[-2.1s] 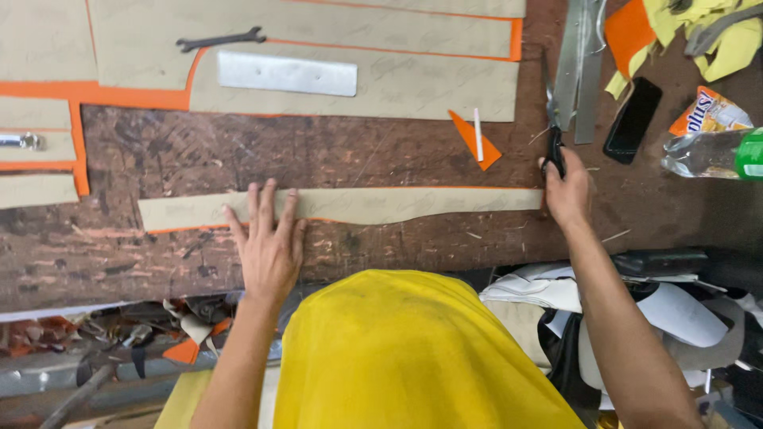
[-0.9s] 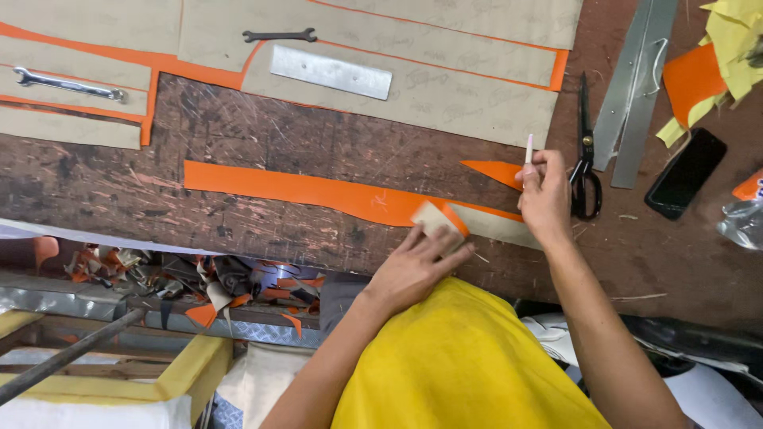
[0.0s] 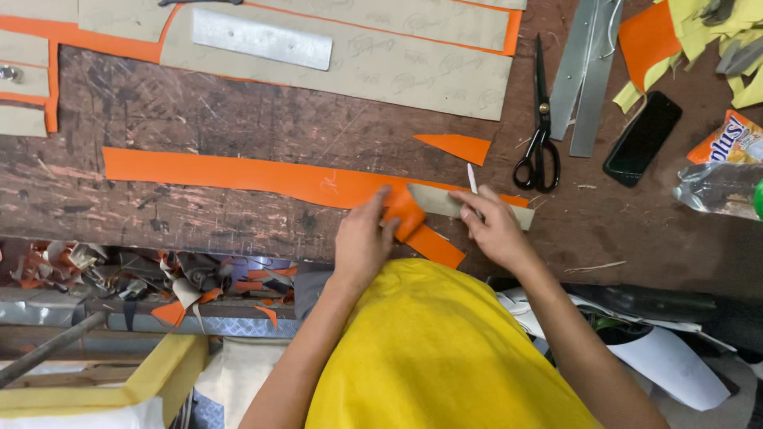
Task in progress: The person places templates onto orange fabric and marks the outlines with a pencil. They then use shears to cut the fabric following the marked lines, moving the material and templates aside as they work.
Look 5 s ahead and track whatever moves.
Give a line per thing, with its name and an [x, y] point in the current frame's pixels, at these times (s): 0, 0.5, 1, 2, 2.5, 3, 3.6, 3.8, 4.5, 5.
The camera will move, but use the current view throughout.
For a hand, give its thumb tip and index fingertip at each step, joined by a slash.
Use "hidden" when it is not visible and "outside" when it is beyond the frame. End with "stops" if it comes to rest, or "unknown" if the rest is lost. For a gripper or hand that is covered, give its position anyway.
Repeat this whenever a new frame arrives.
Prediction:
white pencil: [473, 182] [490, 184] [548, 193] [487, 183] [485, 170] [482, 169] [207, 140] [87, 157] hidden hidden
long narrow beige template: [417, 209] [397, 197] [390, 189] [401, 207] outside hidden hidden hidden hidden hidden
long orange fabric strip: [318, 186] [318, 186] [318, 186] [402, 180] outside hidden hidden hidden hidden hidden
wide tapered beige template: [21, 122] [21, 122] [21, 122] [21, 122] [21, 122] [21, 122] [21, 122] [21, 122] outside outside
left hand: [398, 221]/[385, 183] [429, 258]/[441, 231] [318, 235]/[325, 219] [410, 227]/[417, 168] unknown
right hand: [464, 211]/[453, 193] [465, 220]/[471, 194] [514, 224]/[526, 201] [461, 218]/[465, 194] [459, 200]/[465, 176] [481, 179]/[492, 146] [189, 154]/[184, 147] [56, 167]/[27, 151] [85, 129]/[96, 117] [114, 127]/[129, 122]

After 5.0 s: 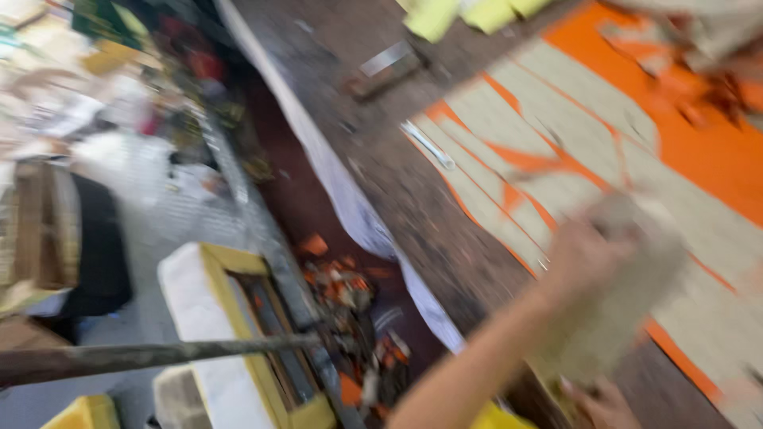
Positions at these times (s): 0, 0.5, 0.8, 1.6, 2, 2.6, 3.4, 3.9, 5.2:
wide tapered beige template: [614, 286] [505, 321] [496, 322] [505, 318] [506, 300] [521, 306] [521, 306] [521, 306] [498, 282]
wide tapered orange fabric piece: hidden [475, 238] [472, 240] outside outside stops
left hand: [645, 223]/[646, 180] [457, 248]/[441, 220] [507, 404]/[510, 381] outside [512, 320]/[510, 299] outside/[569, 426] outside/[567, 422] outside/[569, 424] [519, 376]/[516, 372]
right hand: [547, 365]/[547, 361] outside outside outside outside outside outside outside outside

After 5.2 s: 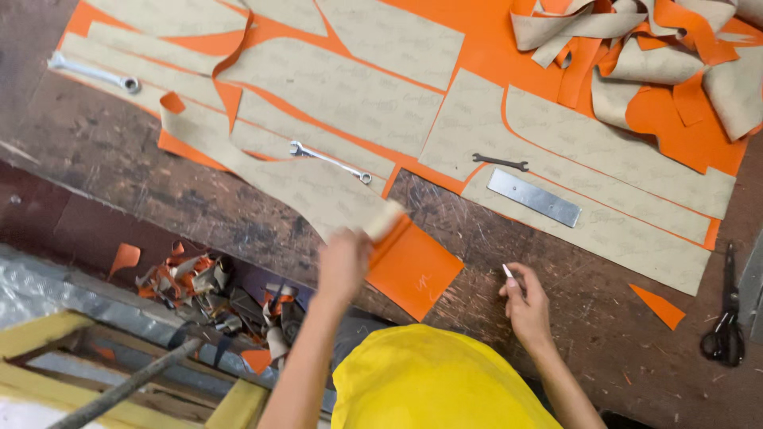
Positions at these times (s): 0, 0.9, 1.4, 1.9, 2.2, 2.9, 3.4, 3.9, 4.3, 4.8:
white pencil: [508, 274] [464, 256] [521, 200] [569, 154] [593, 131] [597, 292] [474, 228] [428, 220] [432, 214] [408, 192]
wide tapered beige template: [304, 185] [366, 224] [454, 228] [564, 64] outside hidden hidden hidden hidden hidden
wide tapered orange fabric piece: [411, 268] [395, 190] [420, 218] [565, 55] outside hidden hidden hidden hidden hidden
left hand: [367, 246]/[364, 245] [328, 254]/[352, 208] [382, 184]/[390, 145] [354, 236]/[369, 218] [352, 204]/[359, 187] [312, 245]/[310, 233] [298, 269]/[298, 256] [197, 168]/[198, 152] [148, 132]/[142, 107] [121, 106]/[103, 90]
right hand: [510, 282]/[508, 267] [443, 268]/[443, 252] [487, 205]/[490, 156] unknown

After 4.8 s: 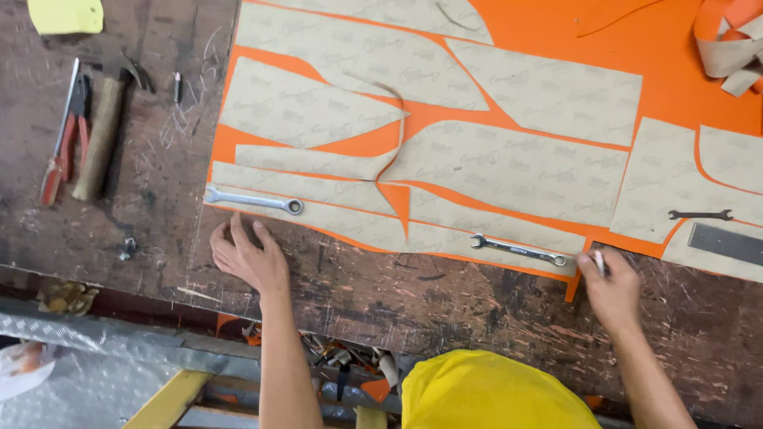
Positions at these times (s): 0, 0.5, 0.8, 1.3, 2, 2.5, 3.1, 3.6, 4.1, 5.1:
black shears: outside outside outside outside outside outside hidden hidden [741, 343] [652, 280]
white pencil: [600, 262] [616, 273] [607, 249] [608, 275] [607, 254] stops
curled orange and beige offcut: [398, 141] [398, 141] [398, 141] [365, 196] hidden hidden hidden hidden hidden hidden
thin orange edge trimming: hidden hidden hidden hidden hidden hidden hidden hidden [547, 287] [571, 280]
left hand: [259, 227]/[239, 216] [268, 216]/[261, 208] [383, 215]/[362, 180] [369, 236]/[358, 241] [354, 312]/[351, 292] [493, 300]/[495, 268] [646, 406]/[632, 360] [612, 330]/[596, 309] [591, 327]/[580, 314] [580, 306]/[577, 292]
right hand: [581, 258]/[585, 258] [602, 254]/[610, 246] [616, 265]/[631, 250] [621, 296]/[633, 284] [670, 322]/[683, 314] [747, 359]/[762, 354] outside outside outside/[745, 344] [728, 290]/[688, 280]

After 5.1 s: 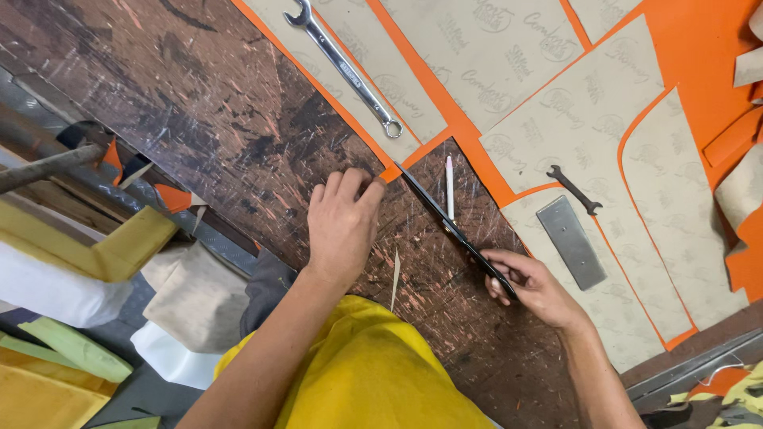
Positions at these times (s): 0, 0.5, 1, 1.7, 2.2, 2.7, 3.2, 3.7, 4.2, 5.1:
black shears: [457, 234] [452, 230] [441, 210] [431, 194] [409, 167] [398, 158] [390, 139] [379, 133] [360, 102] [349, 90]
thin orange edge trimming: [384, 167] [387, 171] [380, 160] [368, 142] [348, 123] [335, 114] [329, 104] [324, 106] [323, 101] [299, 86]
left hand: [372, 205]/[380, 188] [372, 207]/[381, 190] [374, 205]/[379, 190] [377, 200]/[379, 188] [371, 196]/[373, 183] [369, 195]/[371, 180] [372, 196]/[373, 189] [371, 201]/[372, 196] stops
right hand: [498, 283]/[481, 256] [495, 281]/[476, 252] [483, 262]/[466, 235] [479, 242]/[457, 214] [458, 218]/[440, 192] [448, 203]/[428, 177] [432, 189]/[418, 165] [426, 177]/[408, 153] [414, 155]/[396, 128] [407, 123]/[382, 98]

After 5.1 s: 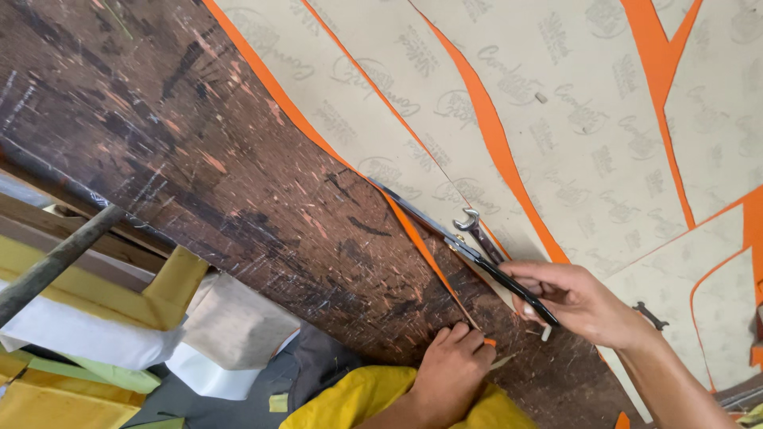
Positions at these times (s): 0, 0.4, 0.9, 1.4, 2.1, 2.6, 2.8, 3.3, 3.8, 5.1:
black shears: [466, 253] [463, 250] [451, 250] [438, 246] [415, 238] [396, 227] [409, 226] [417, 202] [406, 169] [356, 95]
thin orange edge trimming: [429, 259] [431, 254] [435, 260] [433, 261] [405, 241] [395, 258] [395, 258] [379, 185] [366, 170] [335, 136]
left hand: [478, 369]/[483, 359] [485, 371]/[483, 366] [495, 370]/[485, 372] [495, 381]/[489, 379] [486, 366]/[484, 361] [433, 342]/[438, 330] [348, 216]/[343, 199] [335, 121]/[343, 130] [326, 118]/[335, 127] [321, 117]/[327, 127]
right hand: [531, 307]/[502, 270] [518, 305]/[495, 268] [499, 309]/[479, 271] [482, 306]/[465, 269] [458, 300]/[442, 259] [432, 284]/[412, 267] [443, 288]/[423, 267] [455, 264]/[431, 244] [446, 230]/[421, 202] [419, 175]/[385, 135]

